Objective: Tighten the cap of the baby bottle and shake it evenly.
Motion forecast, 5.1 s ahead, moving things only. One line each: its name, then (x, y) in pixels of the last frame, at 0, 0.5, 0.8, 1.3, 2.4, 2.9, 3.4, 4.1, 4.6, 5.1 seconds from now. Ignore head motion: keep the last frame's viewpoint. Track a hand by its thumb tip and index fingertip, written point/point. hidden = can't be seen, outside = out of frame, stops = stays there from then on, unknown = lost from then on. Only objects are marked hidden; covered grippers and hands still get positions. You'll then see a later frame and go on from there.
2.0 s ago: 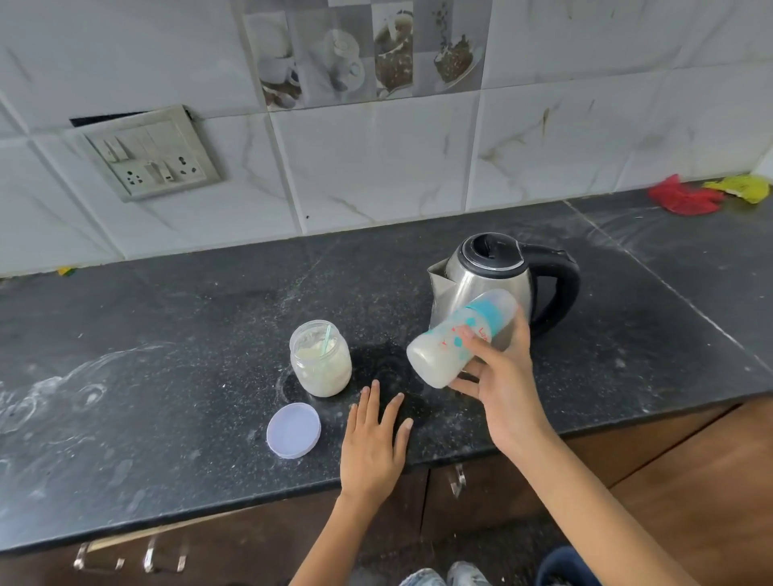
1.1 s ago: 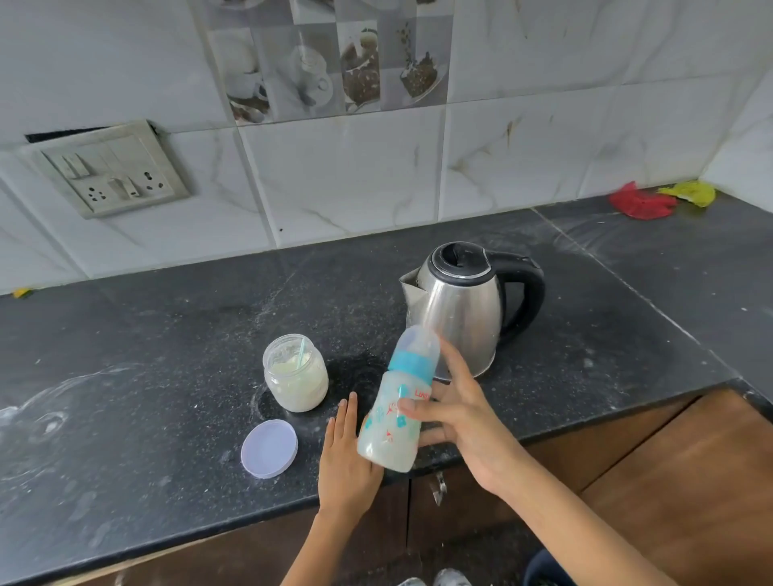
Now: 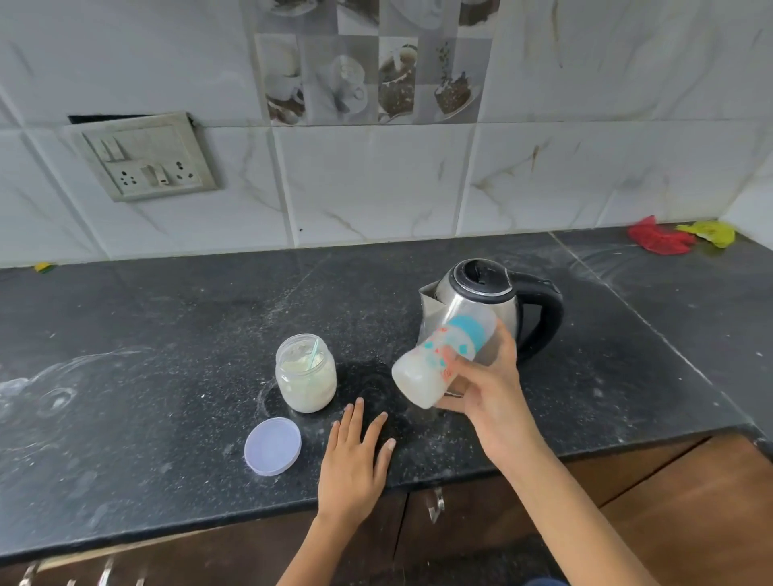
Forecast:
baby bottle with blue collar: (443, 355) (401, 402) (399, 391) (440, 345) (431, 370) (395, 414) (431, 375) (434, 376) (427, 371) (417, 380)
left hand: (387, 439)/(380, 413) (385, 444)/(376, 412) (387, 445)/(379, 418) (388, 443)/(382, 416) (390, 445)/(382, 417) (394, 453)/(380, 422) (388, 446)/(381, 416) stops
right hand: (432, 372)/(466, 315) (401, 417)/(429, 328) (398, 403)/(426, 323) (423, 362)/(462, 307) (420, 375)/(467, 325) (398, 408)/(436, 343) (420, 379)/(457, 339) (445, 352)/(425, 353) (441, 359)/(419, 347) (429, 379)/(413, 354)

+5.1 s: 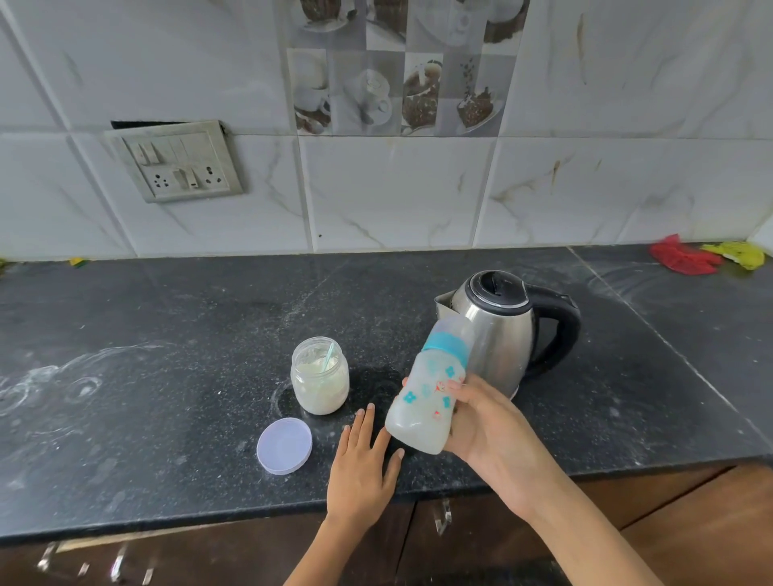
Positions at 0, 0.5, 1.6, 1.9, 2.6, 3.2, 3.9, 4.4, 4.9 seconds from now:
baby bottle with blue collar: (430, 387) (454, 376) (405, 413) (406, 404) (429, 394) (419, 418) (431, 393) (444, 374) (418, 413)
right hand: (442, 386)/(427, 361) (442, 374)/(444, 352) (411, 397)/(444, 339) (404, 403)/(437, 334) (439, 378)/(470, 336) (427, 393)/(459, 344) (432, 382)/(463, 335) (429, 381)/(461, 337) (416, 404)/(447, 349)

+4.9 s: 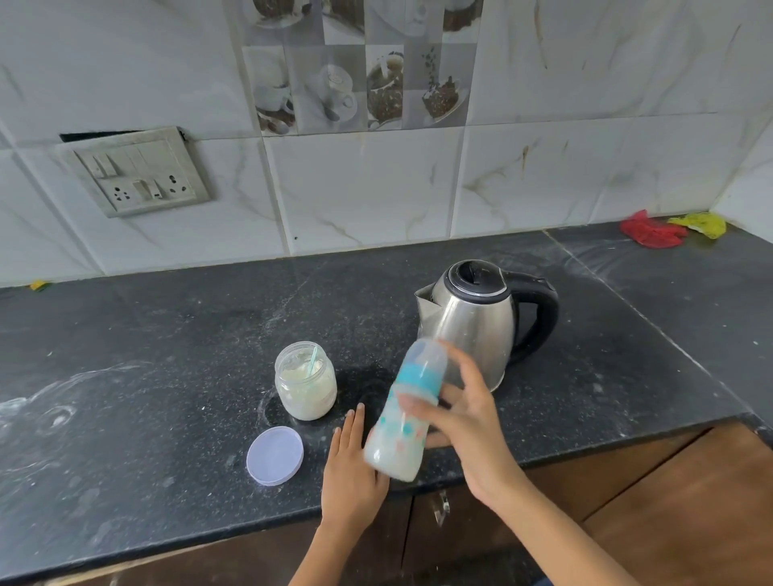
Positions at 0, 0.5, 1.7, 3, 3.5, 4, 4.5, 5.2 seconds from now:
baby bottle with blue collar: (406, 411) (443, 369) (438, 389) (428, 390) (443, 372) (398, 417) (429, 365) (416, 378)
right hand: (403, 402)/(430, 344) (430, 370)/(460, 332) (439, 394)/(470, 335) (424, 390)/(459, 345) (420, 390)/(462, 339) (390, 424)/(422, 349) (415, 382)/(447, 331) (416, 381)/(447, 334)

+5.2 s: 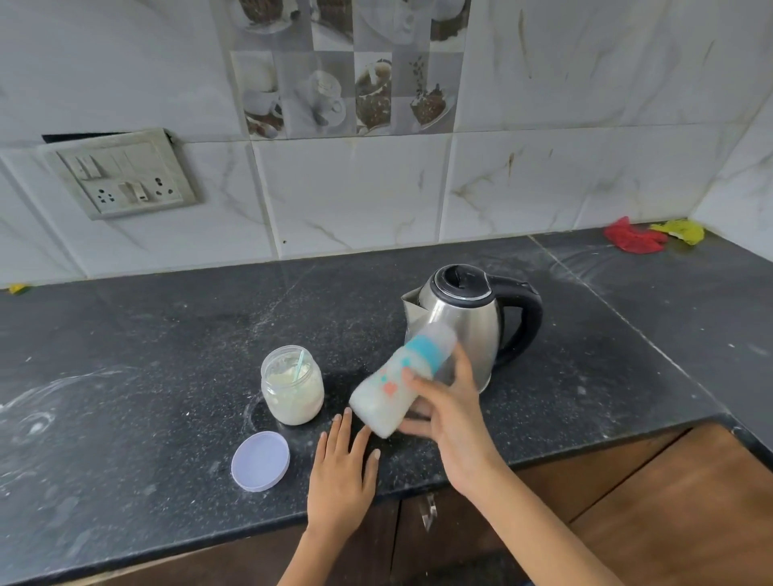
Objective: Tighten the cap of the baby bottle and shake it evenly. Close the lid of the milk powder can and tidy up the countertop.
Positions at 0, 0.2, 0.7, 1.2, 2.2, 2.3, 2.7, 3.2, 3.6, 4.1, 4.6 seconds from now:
baby bottle with blue collar: (401, 381) (393, 400) (409, 405) stops
round lavender jar lid: (260, 460) (260, 460) (260, 460) (260, 460) (296, 436) (303, 427) (310, 351) (281, 370) stops
left hand: (375, 456)/(371, 428) (372, 458)/(371, 427) (372, 449)/(368, 422) (374, 446)/(368, 418) (321, 456)/(282, 404) (328, 448)/(286, 397) (311, 403)/(261, 364) (304, 402)/(273, 372) (309, 404)/(279, 373) (313, 403)/(275, 373) (305, 402)/(274, 373)
right hand: (400, 384)/(432, 338) (392, 399)/(421, 349) (396, 430)/(429, 364) (399, 434)/(430, 390) (305, 409)/(296, 421) (306, 402)/(300, 410) (284, 371)/(304, 340) (285, 399)/(267, 365) (264, 395)/(295, 354) (295, 358)/(306, 363) (282, 396)/(291, 357)

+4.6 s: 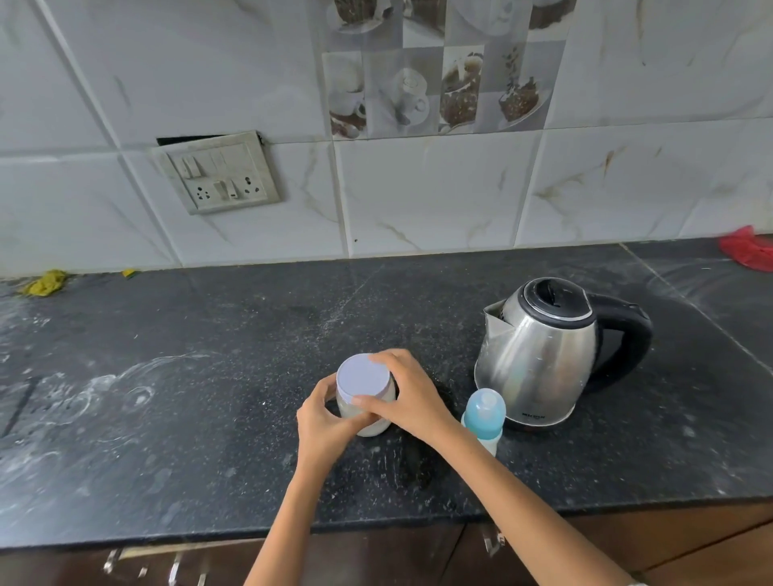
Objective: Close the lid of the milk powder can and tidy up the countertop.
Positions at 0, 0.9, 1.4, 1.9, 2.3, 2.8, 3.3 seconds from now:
baby bottle with blue collar: (483, 425) (483, 425) (477, 429) (440, 388) (438, 384) (429, 379) (430, 378)
left hand: (377, 409)/(347, 376) (385, 412)/(344, 379) (385, 411)/(339, 375) (385, 393)/(342, 341) (379, 391)/(362, 353) (359, 396)/(372, 359) (380, 386)/(374, 357)
right hand: (356, 401)/(365, 361) (414, 401)/(411, 376) (476, 434)/(470, 391) (439, 388)/(433, 350) (428, 381)/(425, 349) (425, 379)/(416, 346) (430, 375)/(430, 328)

